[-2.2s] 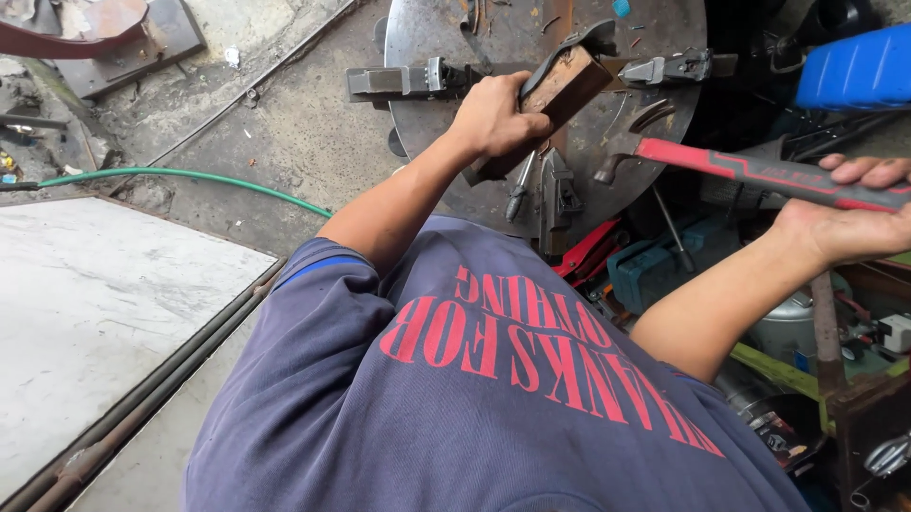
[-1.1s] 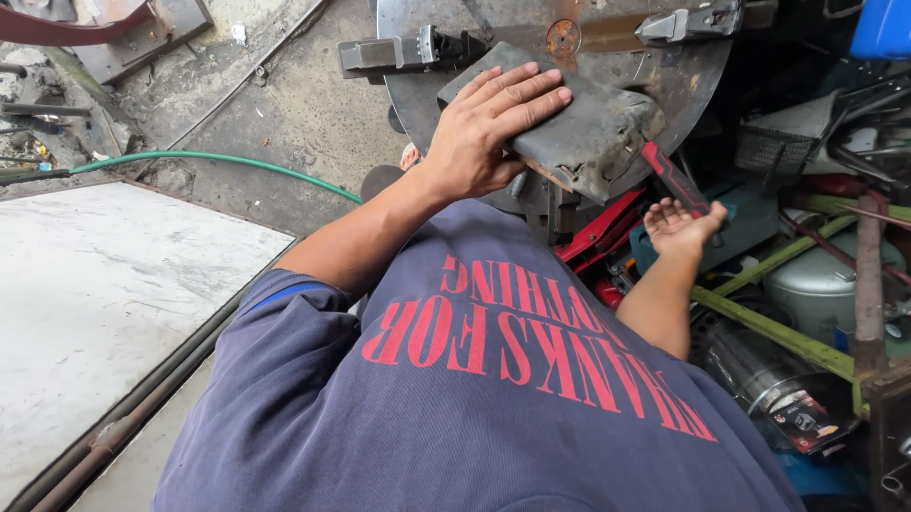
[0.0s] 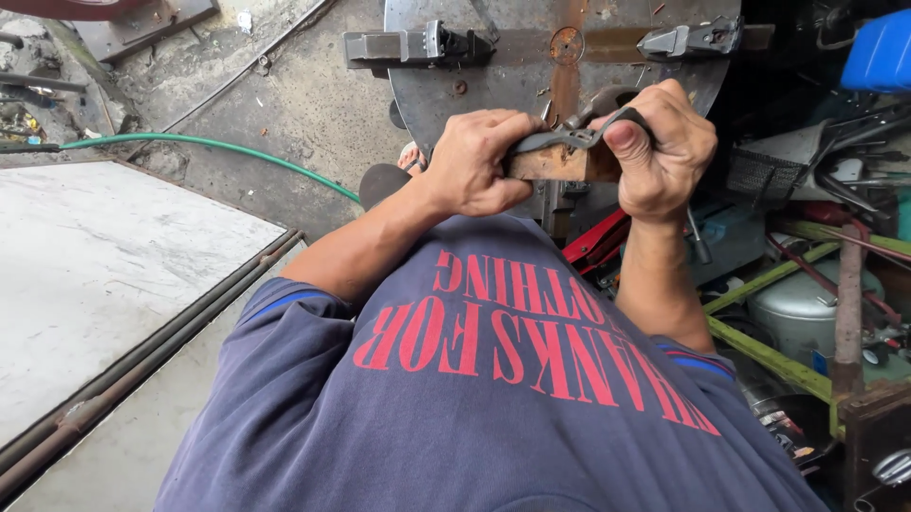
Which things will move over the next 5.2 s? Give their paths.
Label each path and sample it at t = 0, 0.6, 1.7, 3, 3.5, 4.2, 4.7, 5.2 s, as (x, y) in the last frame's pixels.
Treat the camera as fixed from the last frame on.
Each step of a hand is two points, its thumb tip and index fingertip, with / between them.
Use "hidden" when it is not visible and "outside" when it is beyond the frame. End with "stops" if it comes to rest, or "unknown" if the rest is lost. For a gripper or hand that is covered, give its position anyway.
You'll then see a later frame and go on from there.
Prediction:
wooden block: (555, 162) (539, 178) (487, 96) (440, 51) (470, 26) (479, 13) (461, 70) (505, 6)
dark gray rubber sheet: (555, 139) (548, 146) (458, 94) (448, 41) (505, 17) (503, 8) (473, 74) (533, 6)
red-handled claw hammer: (621, 117) (652, 116) (638, 138) stops
black-handled flat screwdriver: hidden hidden (526, 147) (531, 121) (552, 92) (567, 82) (573, 154) (587, 66)
left hand: (519, 186)/(541, 135) (510, 207)/(590, 119) (457, 70)/(497, 79) (475, 85)/(432, 15) (489, 51)/(459, 1) (501, 53)/(449, 13) (475, 91)/(474, 37) (521, 52)/outside
right hand: (615, 125)/(601, 128) (647, 125)/(621, 113) (511, 183)/(531, 161) (534, 175)/(544, 138) (548, 163)/(558, 108) (578, 146)/(580, 96) (603, 174)/(589, 148) (593, 134)/(596, 83)

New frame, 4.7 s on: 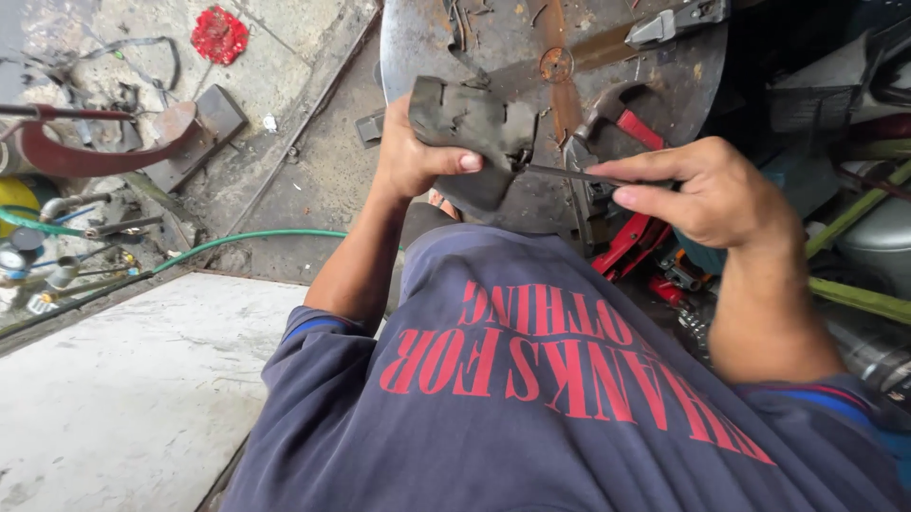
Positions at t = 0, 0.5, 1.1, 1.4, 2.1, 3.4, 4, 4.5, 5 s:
wooden block: (463, 135) (487, 76) (475, 103) (464, 122) (482, 146) (508, 168) (505, 191) (488, 178) (483, 166)
dark gray rubber sheet: (474, 135) (512, 68) (497, 100) (482, 124) (441, 128) (475, 152) (472, 174) (477, 166) (473, 157)
black-handled flat screwdriver: (587, 176) (576, 102) (603, 144) (592, 159) (557, 148) hidden hidden hidden hidden
left hand: (480, 150)/(467, 103) (512, 108)/(463, 73) (493, 139)/(449, 112) (479, 156)/(439, 127) (418, 106)/(435, 68) (459, 66)/(495, 92) (466, 86)/(492, 114) (480, 87)/(493, 103) (483, 80)/(499, 99)
right hand: (620, 190)/(600, 169) (599, 162)/(588, 119) (611, 186)/(599, 135) (617, 198)/(596, 157) (567, 175)/(558, 146) (522, 74)/(520, 74) (502, 158)/(533, 111) (540, 116)/(576, 108) (548, 103)/(580, 105)

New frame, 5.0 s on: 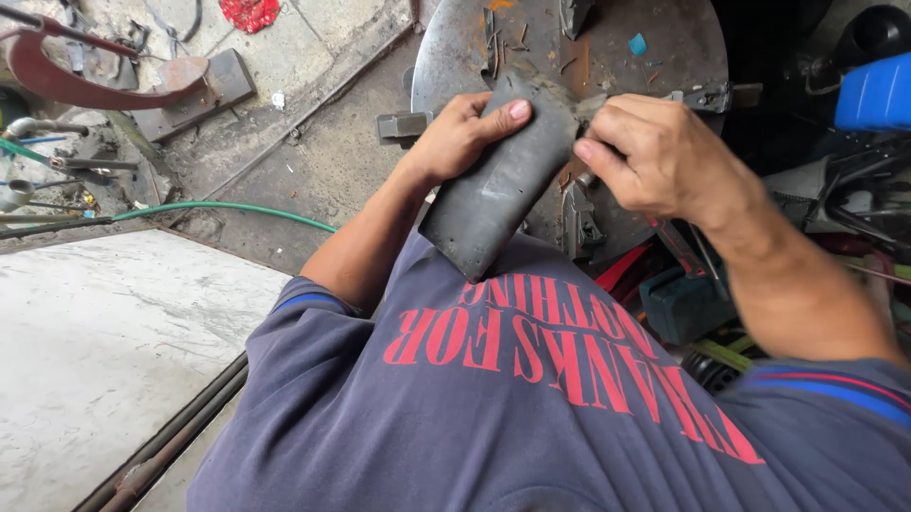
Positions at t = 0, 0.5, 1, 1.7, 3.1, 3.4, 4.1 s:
wooden block: (505, 185) (476, 153) (534, 141) (596, 147) (668, 91) (677, 77) (557, 126)
dark gray rubber sheet: (498, 174) (448, 141) (527, 134) (505, 198) (570, 178) (511, 87) (555, 112)
left hand: (527, 106)/(532, 128) (429, 61)/(487, 79) (494, 62)/(497, 26) (494, 178)/(507, 144) (535, 203)/(512, 177) (402, 33)/(421, 41) (531, 178)/(542, 96)
right hand: (580, 141)/(607, 150) (637, 101)/(625, 121) (581, 130)/(518, 113) (628, 162)/(564, 129) (785, 34)/(741, 21) (776, 28)/(718, 14) (620, 97)/(548, 128)

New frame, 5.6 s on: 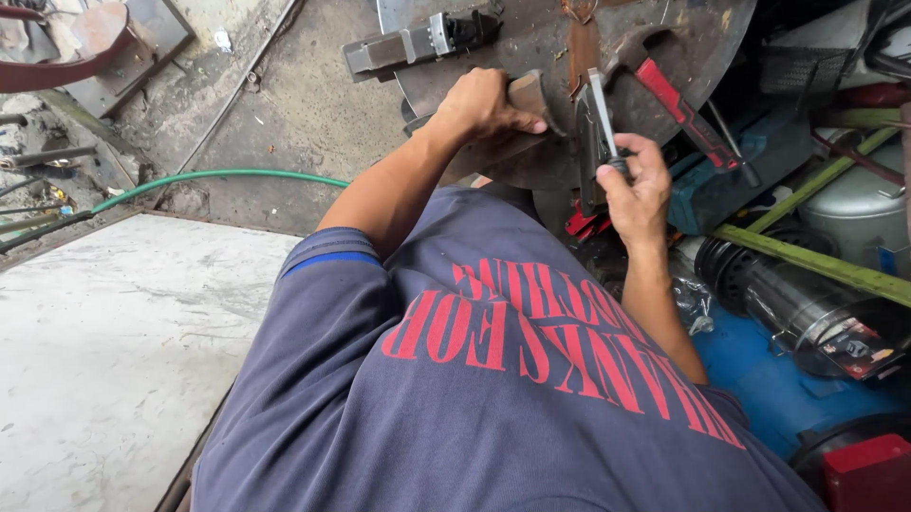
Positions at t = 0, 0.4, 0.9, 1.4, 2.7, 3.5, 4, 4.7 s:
wooden block: (512, 102) (494, 111) (482, 119) (477, 124) (480, 119) (482, 129) (495, 122) (486, 121)
black-handled flat screwdriver: (605, 128) (574, 140) (574, 123) (575, 106) (548, 129) (588, 149) (599, 151) (586, 147)
left hand: (544, 132)/(502, 105) (538, 131)/(490, 84) (530, 127)/(489, 89) (529, 131)/(492, 87) (536, 140)/(495, 83) (525, 160)/(500, 86) (540, 158)/(507, 87) (535, 155)/(506, 86)
right hand: (605, 168)/(617, 141) (581, 161)/(578, 141) (582, 139)/(574, 126) (590, 124)/(579, 111) (546, 155)/(548, 136) (600, 164)/(591, 147) (617, 167)/(600, 152) (601, 159)/(590, 147)

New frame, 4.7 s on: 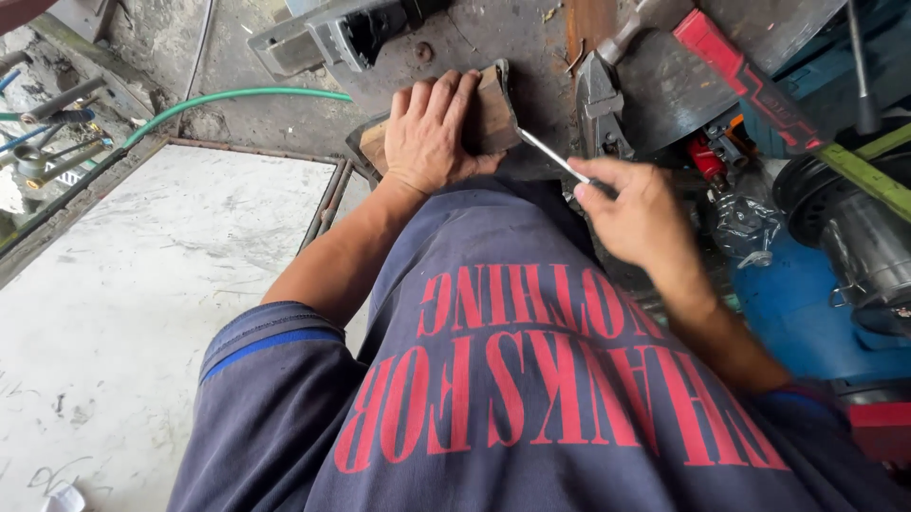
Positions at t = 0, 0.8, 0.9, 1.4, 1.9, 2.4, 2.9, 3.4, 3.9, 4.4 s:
black-handled flat screwdriver: (567, 165) (566, 198) (562, 211) (539, 224) (523, 198) (519, 176) (535, 177) (534, 175) (541, 173) (551, 170)
left hand: (508, 163)/(468, 74) (500, 160)/(471, 76) (501, 162)/(472, 77) (499, 159)/(467, 76) (497, 157)/(466, 74) (497, 157)/(473, 66) (492, 157)/(473, 65) (484, 161)/(465, 71) (488, 156)/(453, 63) (490, 152)/(456, 63)
right hand: (579, 188)/(571, 165) (588, 211)/(566, 226) (584, 224)/(561, 237) (555, 248)/(556, 240) (535, 217)/(538, 195) (534, 200)/(536, 176) (544, 198)/(544, 184) (544, 199)/(545, 188) (540, 194)/(537, 184) (562, 186)/(559, 170)

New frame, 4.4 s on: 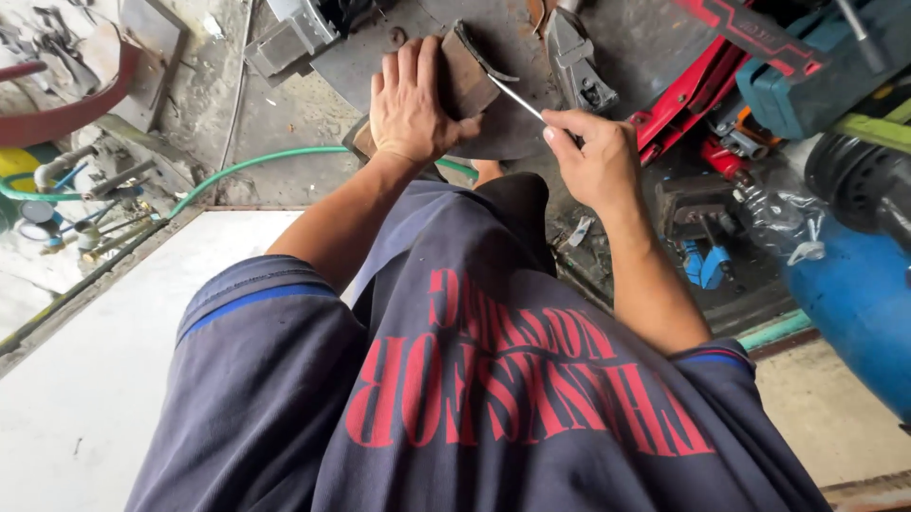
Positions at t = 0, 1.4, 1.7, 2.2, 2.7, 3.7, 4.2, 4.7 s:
wooden block: (430, 97) (441, 100) (435, 106) (435, 101) (433, 101) (428, 94) (438, 105) (418, 138)
dark gray rubber sheet: (481, 54) (490, 62) (488, 67) (488, 54) (488, 56) (482, 56) (451, 64) (483, 43)
black-handled flat screwdriver: (535, 112) (514, 97) (497, 98) (496, 96) (531, 95) (507, 149) stops
left hand: (481, 128)/(434, 40) (489, 132)/(440, 43) (491, 127)/(438, 44) (489, 127)/(440, 42) (489, 123)/(438, 41) (476, 131)/(436, 37) (480, 151)/(390, 32) (448, 181)/outside
right hand: (552, 132)/(546, 119) (540, 135)/(517, 109) (510, 146)/(500, 112) (507, 149)/(504, 118) (526, 137)/(549, 94) (502, 81)/(499, 55) (469, 147)/(435, 24) (509, 150)/outside

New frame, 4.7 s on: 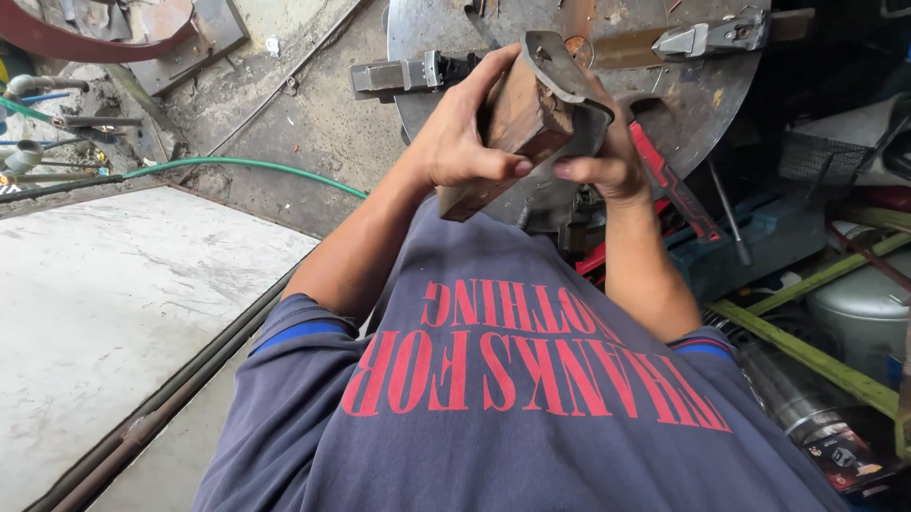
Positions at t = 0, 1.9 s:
wooden block: (510, 135) (451, 94)
dark gray rubber sheet: (572, 97) (563, 42)
left hand: (523, 166)/(527, 50) (473, 125)/(433, 77)
right hand: (560, 168)/(555, 65) (627, 54)/(655, 21)

